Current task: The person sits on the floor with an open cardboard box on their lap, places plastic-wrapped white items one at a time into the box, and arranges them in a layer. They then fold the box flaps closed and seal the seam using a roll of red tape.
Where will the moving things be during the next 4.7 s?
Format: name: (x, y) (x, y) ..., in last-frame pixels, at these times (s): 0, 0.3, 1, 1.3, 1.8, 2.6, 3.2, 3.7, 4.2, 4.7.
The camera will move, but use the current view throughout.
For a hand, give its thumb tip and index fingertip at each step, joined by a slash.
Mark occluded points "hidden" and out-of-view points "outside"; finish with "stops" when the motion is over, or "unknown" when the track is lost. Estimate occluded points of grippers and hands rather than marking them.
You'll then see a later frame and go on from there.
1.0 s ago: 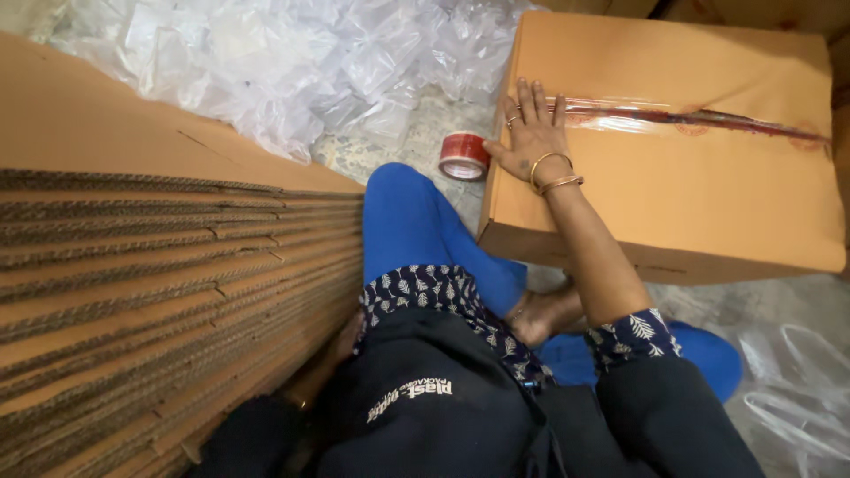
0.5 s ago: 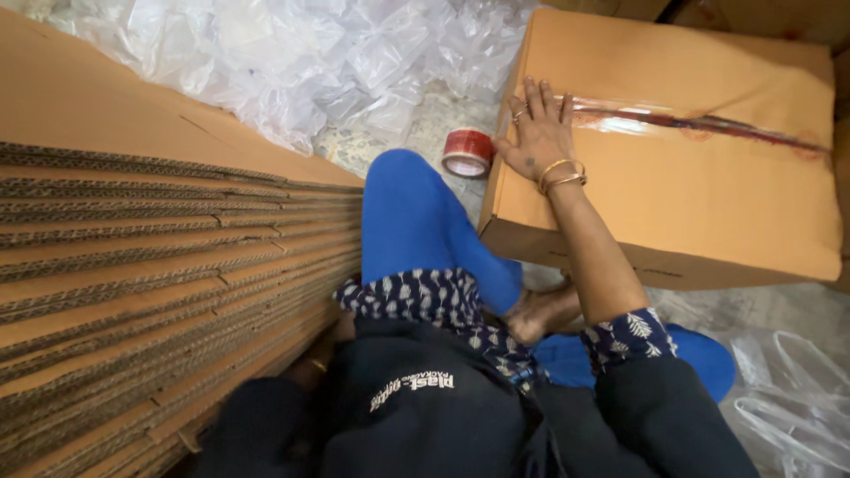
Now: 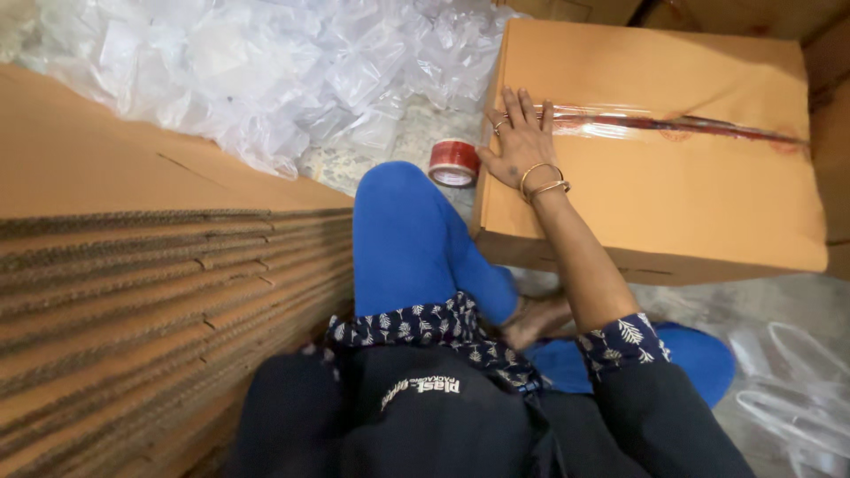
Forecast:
red utility knife: hidden hidden (407, 142) (453, 164) (459, 162) (478, 171) (376, 127) (369, 174) stops
left hand: (377, 272)/(367, 262) (380, 241)/(370, 230) (410, 177)/(405, 147) (440, 187)/(447, 184) (453, 185)/(455, 176) (472, 192)/(471, 171) (382, 159)/(371, 143) (478, 148)/(480, 129) (480, 148)/(486, 145) (464, 146)/(468, 148)
right hand: (473, 148)/(484, 101) (474, 150)/(484, 105) (481, 155)/(493, 117) (486, 159)/(496, 122) (504, 142)/(509, 109) (502, 146)/(506, 113) stops

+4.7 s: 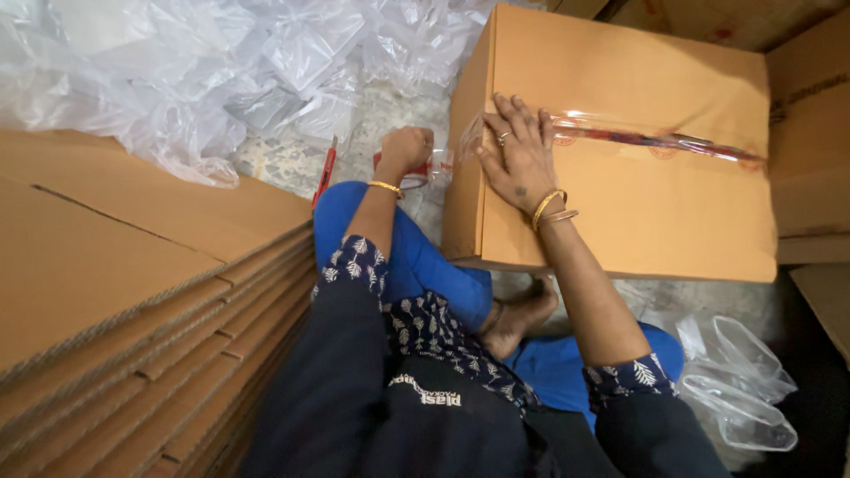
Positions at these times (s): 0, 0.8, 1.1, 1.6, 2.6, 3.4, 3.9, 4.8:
taped cardboard box: (615, 146) (615, 146) (615, 146) (615, 146) (615, 146) (595, 167) (588, 167) (572, 157)
red tape roll: (406, 167) (411, 77) (406, 136) (430, 112) (366, 158) stops
left hand: (432, 138)/(435, 140) (435, 42)/(435, 37) (411, 86)/(408, 86) (408, 76)/(407, 74) (442, 134)/(470, 123) (497, 52)/(479, 4) (483, 45)/(480, 12) (447, 20)/(451, 25)
right hand: (482, 152)/(488, 115) (482, 154)/(486, 118) (483, 150)/(487, 115) (485, 149)/(489, 115) (480, 146)/(488, 111) (684, 275)/(653, 262) (674, 269)/(653, 258) (630, 266)/(587, 251)

